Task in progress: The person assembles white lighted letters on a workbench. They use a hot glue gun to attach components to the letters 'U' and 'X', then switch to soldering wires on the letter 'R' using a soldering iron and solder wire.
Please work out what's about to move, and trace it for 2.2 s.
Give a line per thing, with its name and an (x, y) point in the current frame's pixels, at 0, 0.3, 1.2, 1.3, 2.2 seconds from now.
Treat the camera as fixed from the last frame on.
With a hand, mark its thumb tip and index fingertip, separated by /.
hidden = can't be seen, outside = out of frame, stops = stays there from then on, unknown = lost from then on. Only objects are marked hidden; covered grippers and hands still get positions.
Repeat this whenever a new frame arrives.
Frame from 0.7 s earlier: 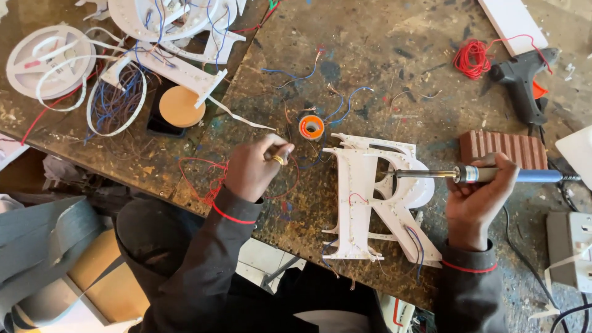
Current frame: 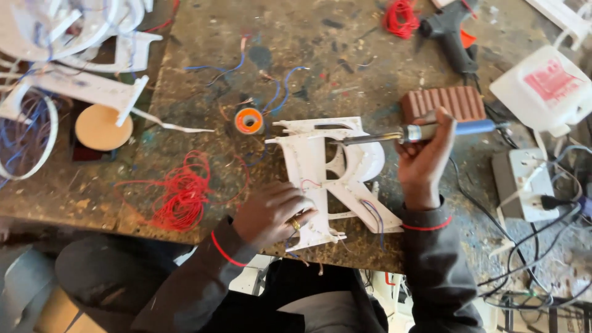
soldering iron with blue handle: (413, 133) (417, 132) (430, 127) (430, 128) (362, 116)
left hand: (316, 214)/(313, 209) (332, 247)/(324, 231) (357, 204)/(364, 199) (356, 204)/(365, 197) (312, 179)/(315, 169)
right hand: (440, 111)/(415, 127) (446, 111)/(423, 127) (460, 108)/(435, 122) (460, 109)/(434, 122) (356, 147)/(363, 135)

